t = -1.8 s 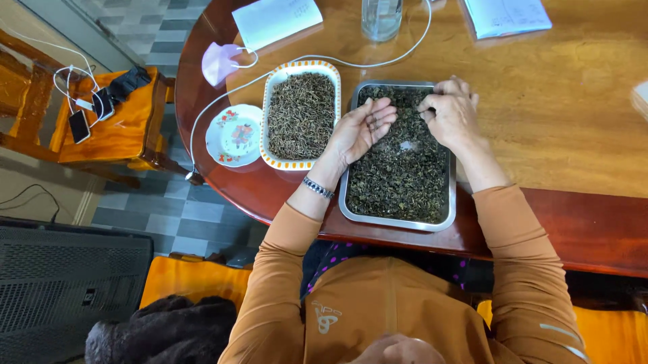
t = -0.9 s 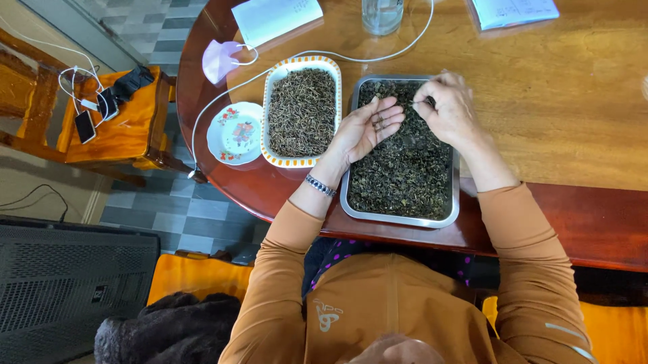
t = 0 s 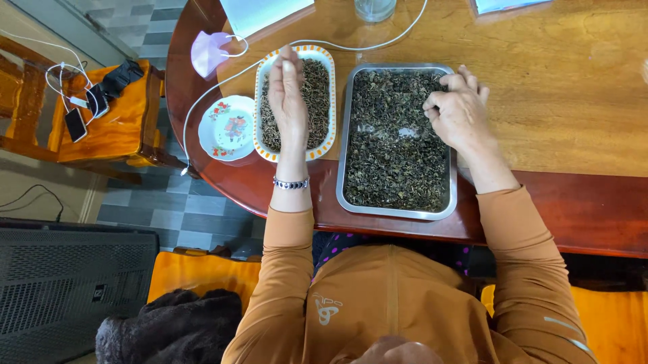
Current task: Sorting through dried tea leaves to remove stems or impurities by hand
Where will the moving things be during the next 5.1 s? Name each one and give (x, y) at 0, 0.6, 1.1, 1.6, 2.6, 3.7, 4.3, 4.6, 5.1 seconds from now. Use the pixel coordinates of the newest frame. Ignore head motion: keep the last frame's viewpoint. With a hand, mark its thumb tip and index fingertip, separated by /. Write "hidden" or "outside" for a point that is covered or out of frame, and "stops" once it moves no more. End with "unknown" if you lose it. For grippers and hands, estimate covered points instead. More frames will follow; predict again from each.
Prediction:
left hand: (287, 64)/(289, 47) (319, 68)/(316, 51) (388, 115)/(392, 115) (379, 107)/(392, 98) (397, 140)/(398, 137) (393, 111)/(395, 114) (390, 116)/(393, 114) (381, 106)/(382, 108) (378, 106)/(386, 99)
right hand: (426, 112)/(427, 111) (400, 135)/(389, 131) (427, 112)/(410, 116) (442, 117)/(422, 120) (420, 126)/(414, 127) (422, 109)/(418, 105) (403, 130)/(398, 131) (388, 136)/(391, 136) (410, 103)/(409, 105)

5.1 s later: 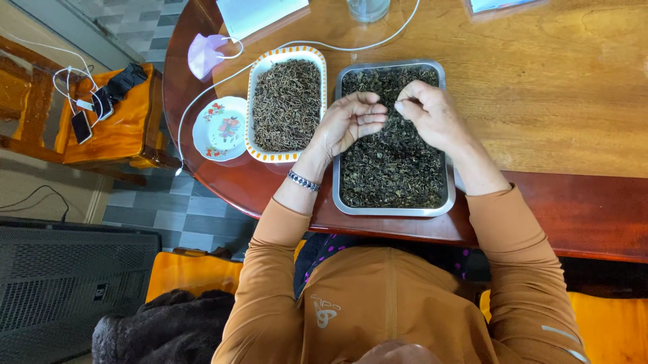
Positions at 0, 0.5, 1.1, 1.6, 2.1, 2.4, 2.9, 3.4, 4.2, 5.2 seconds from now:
left hand: (369, 106)/(376, 99) (370, 99)/(391, 104) (296, 88)/(292, 75) (364, 132)/(365, 131) (351, 120)/(365, 128) (341, 136)/(347, 134) (356, 146)/(363, 151) (336, 152)/(358, 144) (349, 176)/(349, 152) (358, 168)/(363, 146)
right hand: (399, 103)/(399, 104) (395, 98)/(391, 101) (413, 131)/(396, 141) (413, 118)/(403, 124) (414, 126)/(399, 133) (398, 125)/(392, 128) (393, 140)/(379, 148) (423, 128)/(402, 125) (374, 138)/(353, 141) (423, 134)/(404, 134)

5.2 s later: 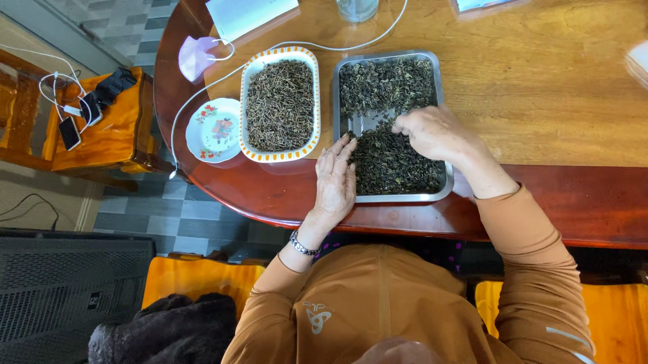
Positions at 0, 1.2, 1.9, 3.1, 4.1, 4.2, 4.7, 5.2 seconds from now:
left hand: (352, 164)/(356, 142) (348, 115)/(350, 117) (355, 116)/(356, 120) (365, 93)/(369, 80) (357, 86)/(372, 94) (355, 87)/(371, 94) (267, 76)/(270, 63) (332, 112)/(333, 99)
right hand: (414, 130)/(396, 130) (410, 110)/(400, 115) (400, 112)/(396, 115) (398, 113)/(403, 115) (372, 101)/(383, 107) (374, 99)/(380, 104) (420, 120)/(421, 124) (417, 114)/(394, 119)

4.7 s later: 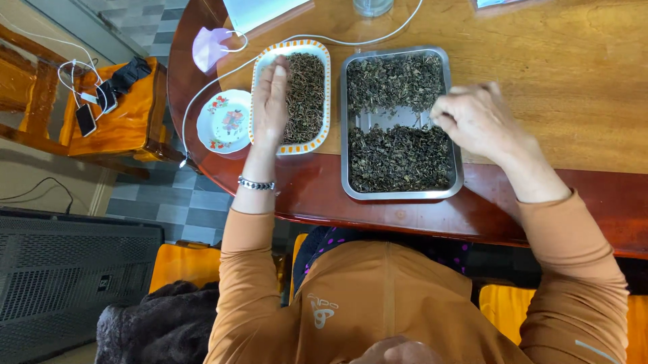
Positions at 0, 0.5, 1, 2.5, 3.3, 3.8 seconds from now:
left hand: (280, 70)/(284, 57) (344, 108)/(346, 95) (387, 129)/(387, 118) (372, 117)/(378, 118) (380, 115)/(383, 112) (389, 100)/(399, 91)
right hand: (433, 119)/(434, 124) (431, 114)/(407, 118) (398, 129)/(398, 114) (400, 113)/(395, 114) (396, 143)/(396, 140) (407, 112)/(405, 114)

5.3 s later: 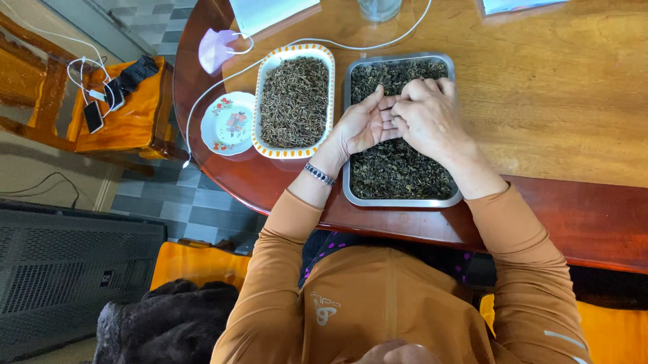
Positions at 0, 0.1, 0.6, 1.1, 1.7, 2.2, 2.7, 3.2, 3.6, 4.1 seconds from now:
left hand: (381, 86)/(409, 97) (381, 89)/(407, 100) (359, 75)/(389, 79) (282, 78)/(275, 63) (359, 121)/(361, 112) (394, 136)/(392, 128) (379, 119)/(380, 118) (388, 129)/(389, 125) (387, 122)/(386, 124) (386, 110)/(390, 113)
right hand: (395, 119)/(397, 114) (393, 121)/(395, 118) (414, 95)/(414, 99) (417, 128)/(415, 131) (393, 145)/(392, 137) (421, 118)/(417, 116) (421, 113)/(421, 107) (422, 121)/(420, 119) (421, 110)/(421, 111) (413, 115)/(411, 115)

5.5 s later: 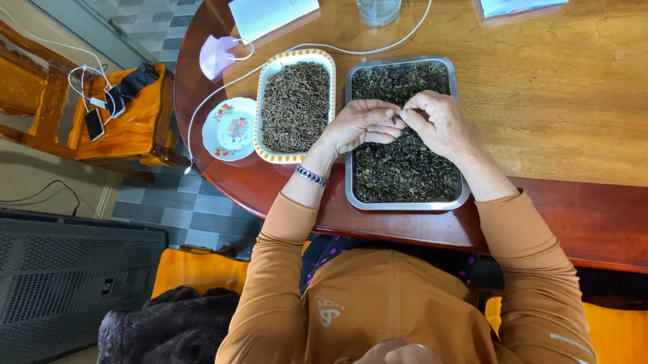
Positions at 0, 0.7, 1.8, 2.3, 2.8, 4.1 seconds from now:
left hand: (395, 111)/(401, 110) (390, 104)/(395, 102) (379, 100)/(382, 93) (397, 117)/(398, 111) (400, 133)/(401, 126) (386, 114)/(386, 113)
right hand: (405, 110)/(405, 111) (413, 104)/(412, 103) (423, 112)/(422, 110) (419, 138)/(416, 138) (415, 131)/(416, 135) (444, 98)/(440, 88)

